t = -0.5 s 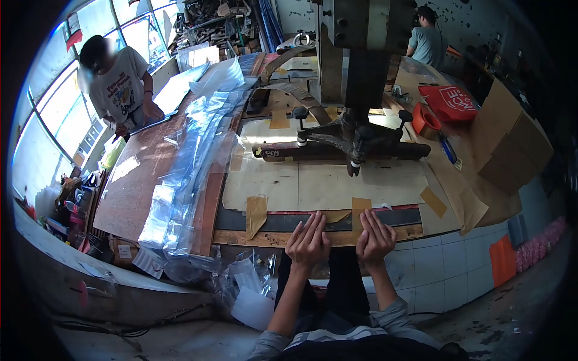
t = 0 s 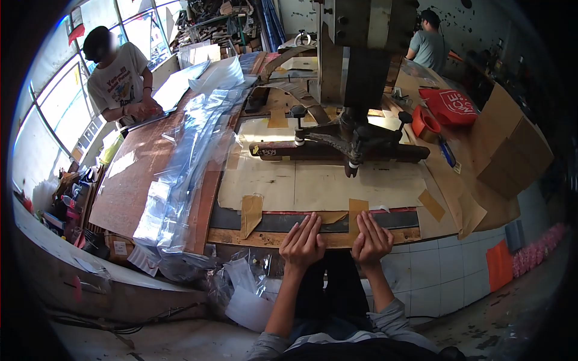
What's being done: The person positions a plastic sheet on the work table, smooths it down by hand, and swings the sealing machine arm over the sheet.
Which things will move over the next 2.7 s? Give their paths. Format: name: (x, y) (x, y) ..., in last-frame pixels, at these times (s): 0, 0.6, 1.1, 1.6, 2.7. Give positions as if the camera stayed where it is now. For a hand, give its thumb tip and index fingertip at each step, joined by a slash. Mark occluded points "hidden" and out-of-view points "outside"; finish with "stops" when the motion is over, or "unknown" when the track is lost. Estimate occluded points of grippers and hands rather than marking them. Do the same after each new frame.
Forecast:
clear plastic sheet: (309, 164) (309, 164) (312, 159) (321, 162) (320, 163)
left hand: (315, 233)/(317, 217) (318, 232)/(320, 220) (255, 161)/(243, 148) (252, 165)/(246, 153) (251, 164)/(243, 153)
right hand: (363, 233)/(361, 216) (363, 234)/(361, 218) (363, 233)/(362, 219) (397, 176)/(398, 163) (395, 181)/(394, 165)

